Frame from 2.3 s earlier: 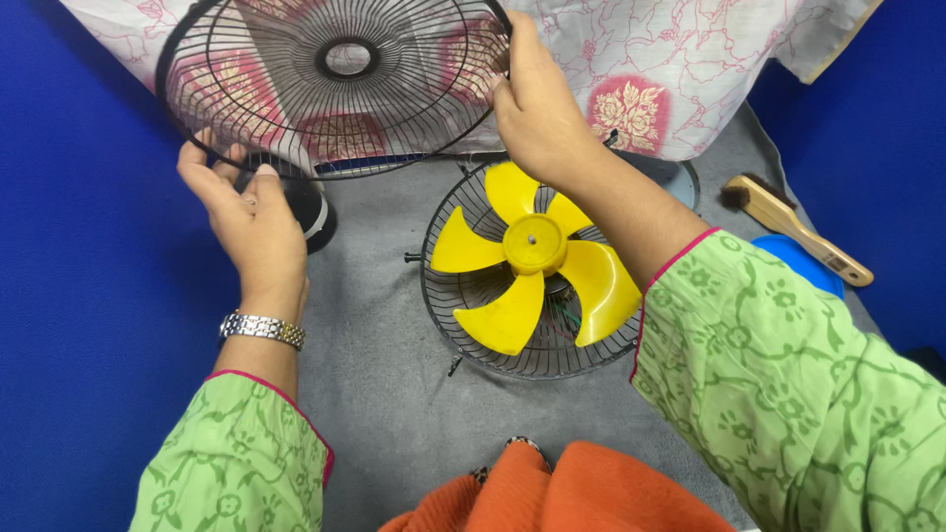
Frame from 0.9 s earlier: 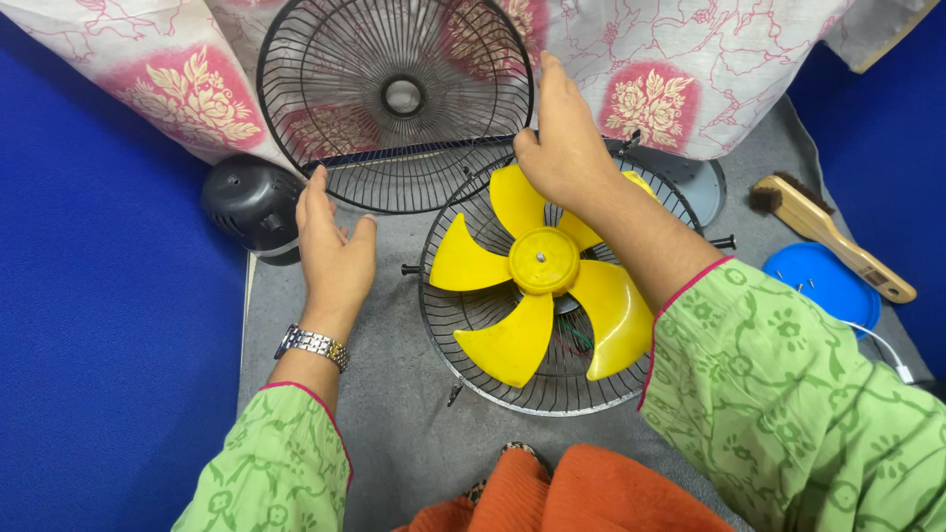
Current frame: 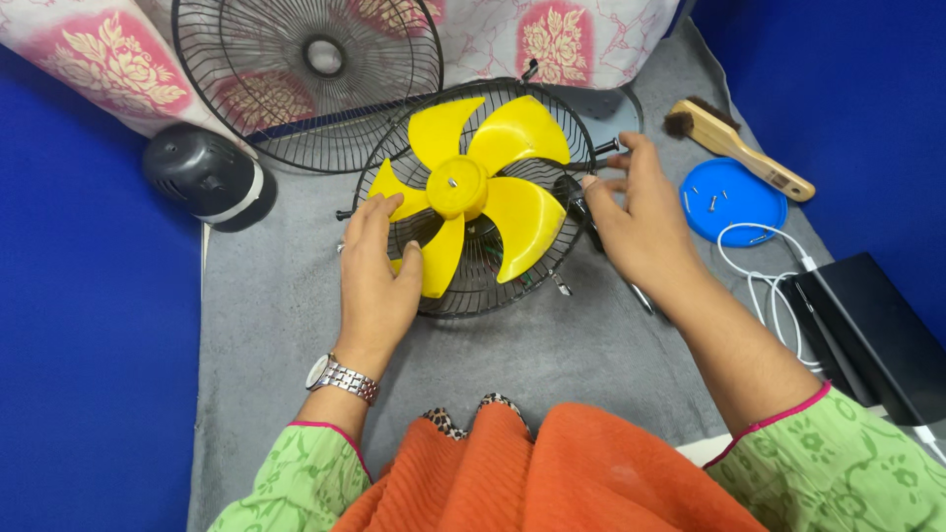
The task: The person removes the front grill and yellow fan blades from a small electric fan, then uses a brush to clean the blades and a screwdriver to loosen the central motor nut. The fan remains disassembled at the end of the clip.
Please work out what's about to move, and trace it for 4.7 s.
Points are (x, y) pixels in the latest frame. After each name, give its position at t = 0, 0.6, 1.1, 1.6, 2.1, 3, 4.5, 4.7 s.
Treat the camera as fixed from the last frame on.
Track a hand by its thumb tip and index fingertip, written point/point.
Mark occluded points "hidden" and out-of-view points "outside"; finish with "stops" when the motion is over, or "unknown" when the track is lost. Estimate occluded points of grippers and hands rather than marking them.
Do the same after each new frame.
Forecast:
yellow five-blade fan propeller: (457, 186) (479, 191) (482, 170) (470, 176) (477, 183) (427, 195) (471, 195) (471, 200)
rear fan grill with motor: (476, 214) (487, 210) (488, 200) (478, 203) (478, 212) (450, 208) (479, 218) (480, 217)
left hand: (410, 246)/(396, 199) (423, 276)/(417, 225) (418, 265)/(377, 211) (416, 271)/(357, 213) (375, 262)/(321, 205) (361, 288)/(332, 253) (368, 266)/(377, 298) (353, 257)/(332, 252)
right hand: (588, 183)/(622, 136) (598, 163)/(581, 166) (627, 173)/(630, 131) (462, 213)/(477, 155) (538, 181)/(553, 112) (546, 190)/(556, 162) (467, 223)/(444, 174) (476, 220)/(440, 194)

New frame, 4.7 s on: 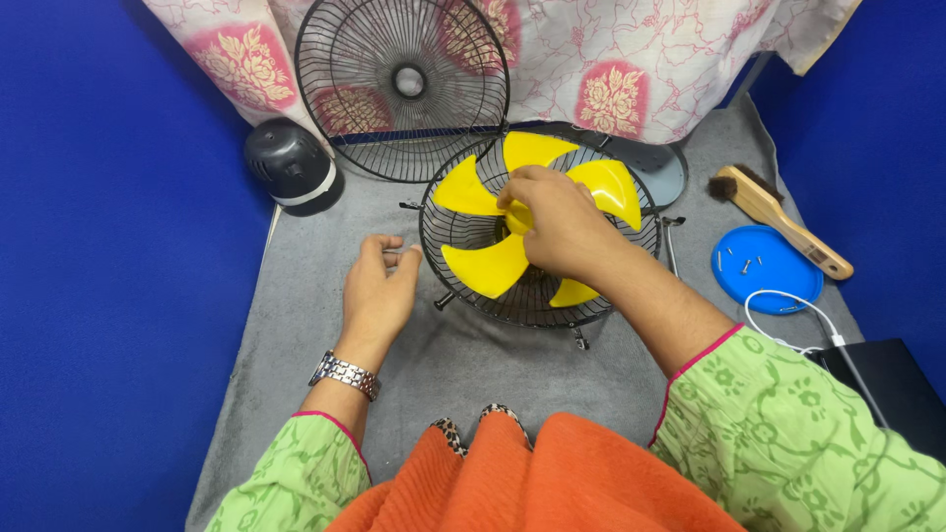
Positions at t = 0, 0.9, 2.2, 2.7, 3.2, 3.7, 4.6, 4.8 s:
left hand: (415, 248)/(396, 241) (434, 240)/(421, 231) (466, 259)/(432, 264) (475, 273)/(463, 242) (465, 285)/(474, 270) (457, 327)/(487, 264) (449, 291)/(485, 265) (450, 291)/(485, 266)
right hand: (534, 234)/(506, 205) (486, 231)/(542, 191) (514, 245)/(544, 195) (511, 240)/(547, 196) (511, 245)/(542, 194) (512, 246)/(537, 191) (512, 246)/(542, 200) (515, 246)/(543, 203)

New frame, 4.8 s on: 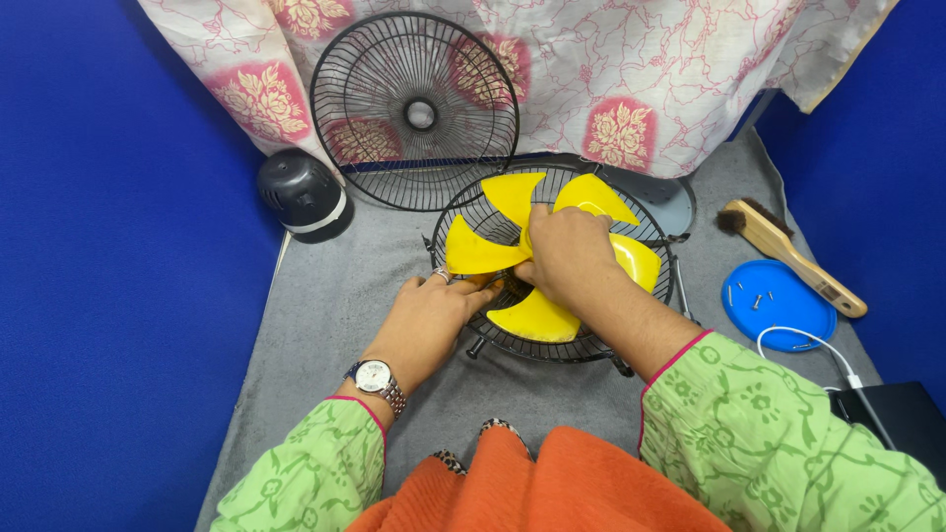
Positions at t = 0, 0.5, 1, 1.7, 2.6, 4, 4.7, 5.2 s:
yellow five-blade fan propeller: (548, 244) (545, 241) (540, 244) (549, 247) (556, 290) (612, 185) (651, 164) (635, 166)
rear fan grill with motor: (550, 267) (545, 265) (544, 265) (550, 270) (551, 297) (530, 276) stops
left hand: (459, 313)/(493, 290) (449, 333)/(483, 290) (407, 245)/(373, 225) (428, 235)/(439, 246) (444, 264)/(477, 271) (431, 247)/(453, 256) (432, 250)/(394, 229) (545, 257)/(512, 176)
right hand: (522, 270)/(549, 229) (522, 274)/(540, 226) (552, 266)/(495, 219) (524, 284)/(549, 229) (543, 324)/(545, 253) (564, 207)/(604, 185) (705, 112)/(620, 124) (690, 110)/(614, 124)

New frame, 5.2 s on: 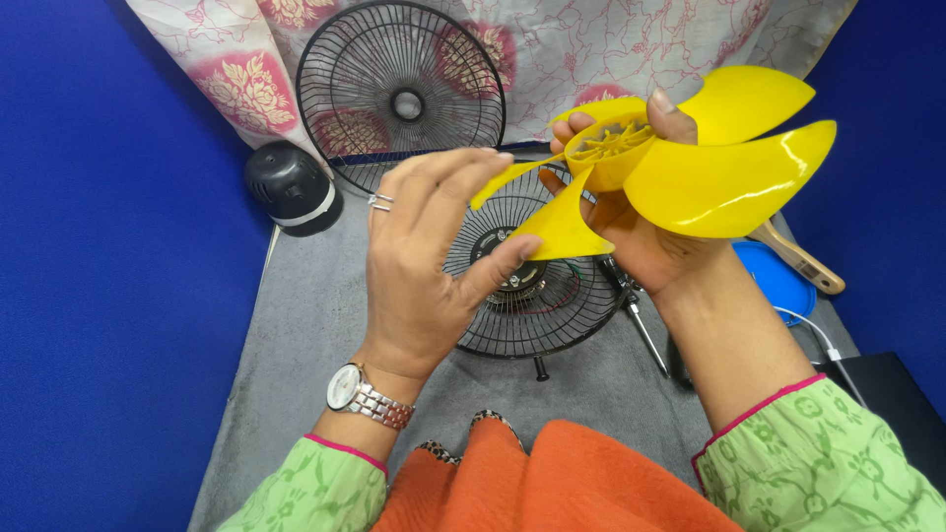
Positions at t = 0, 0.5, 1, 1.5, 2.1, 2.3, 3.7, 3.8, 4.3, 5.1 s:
yellow five-blade fan propeller: (615, 151) (618, 163) (564, 157) (490, 179) (509, 205) (530, 205) (737, 136) (717, 145) (650, 181) (647, 182)
left hand: (533, 240)/(498, 162) (545, 236)/(537, 213) (453, 182)/(448, 180) (370, 211)/(379, 214) (399, 222)/(408, 224) (421, 217)/(429, 219) (470, 204)/(477, 219) (463, 209)/(471, 220) (450, 232)/(448, 220) (439, 270)/(442, 249)
right hand: (665, 93)/(593, 111) (667, 109)/(610, 134) (636, 119)/(546, 154) (597, 181)/(589, 184) (576, 242)/(600, 176) (598, 262)/(622, 177) (823, 202)/(853, 143) (806, 201)/(829, 143) (711, 209)/(724, 152) (717, 215)/(697, 195)

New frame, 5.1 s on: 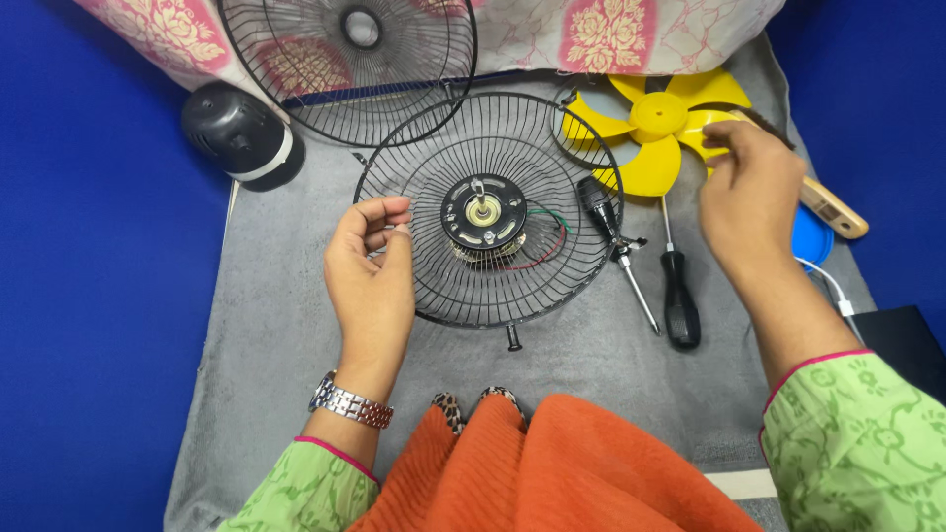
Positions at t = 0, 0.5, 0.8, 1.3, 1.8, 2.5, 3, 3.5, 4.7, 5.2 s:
yellow five-blade fan propeller: (659, 115) (659, 115) (659, 115) (659, 115) (659, 115) (659, 115) (659, 115) (659, 115) (643, 107) (584, 148)
rear fan grill with motor: (485, 211) (485, 211) (485, 211) (477, 209) (468, 208) (306, 202) (285, 211) (294, 219) stops
left hand: (402, 229)/(404, 204) (386, 276)/(390, 252) (374, 282)/(354, 246) (356, 253)/(411, 240) (348, 242)/(431, 229) (167, 274)/(265, 236) (153, 282)/(238, 245) (188, 271)/(91, 267) (528, 242)/(531, 213) (546, 224)/(552, 218)
right hand: (729, 150)/(708, 126) (491, 274)/(480, 217) (502, 249)/(493, 211) (602, 174)/(555, 185) (579, 174)/(515, 185) (404, 153)/(351, 159) (366, 171)/(322, 160) (450, 154)/(445, 151) (664, 150)/(672, 144) (628, 208)/(627, 198)

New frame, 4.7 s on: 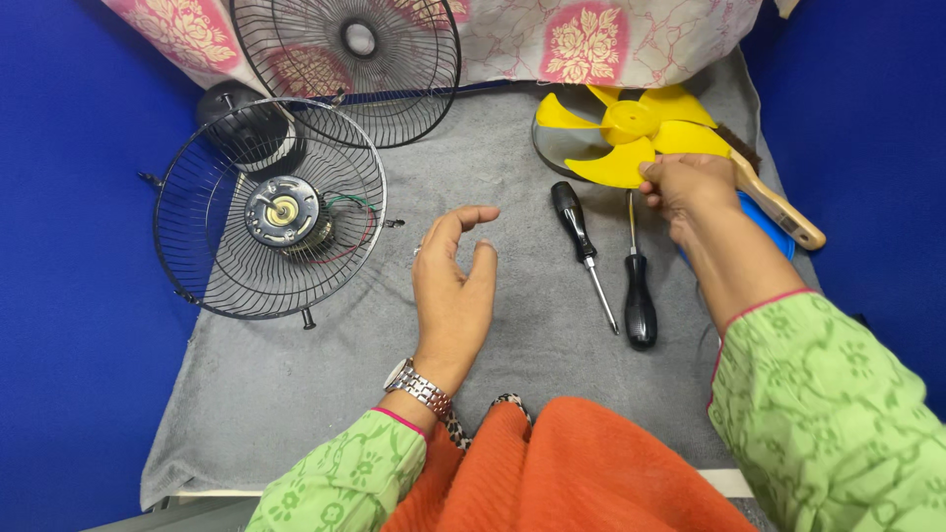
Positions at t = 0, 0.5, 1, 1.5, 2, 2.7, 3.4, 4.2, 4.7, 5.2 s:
yellow five-blade fan propeller: (630, 123) (560, 159) (527, 170) (507, 148) (480, 164) (463, 220) (466, 220) (463, 223) (472, 218) (477, 220)
wooden cleaning brush: (764, 192) (764, 192) (741, 174) (607, 130) (611, 119) (563, 228) (524, 140) (501, 156) (450, 158) (483, 153)
left hand: (484, 246)/(489, 218) (504, 229)/(515, 225) (475, 234)/(484, 229) (439, 234)/(450, 228) (410, 243)/(420, 236) (382, 259)/(393, 252) (398, 273)/(385, 241) (400, 272)/(393, 246) (401, 264)/(394, 236) (408, 264)/(405, 239)
right hand: (641, 165)/(649, 160) (587, 219)/(590, 209) (757, 196)/(772, 188) (637, 168)/(636, 145) (613, 149)/(624, 131) (576, 254)/(576, 251) (531, 164)/(537, 155) (506, 174)/(515, 167) (482, 190)/(491, 169) (484, 191)/(493, 174)

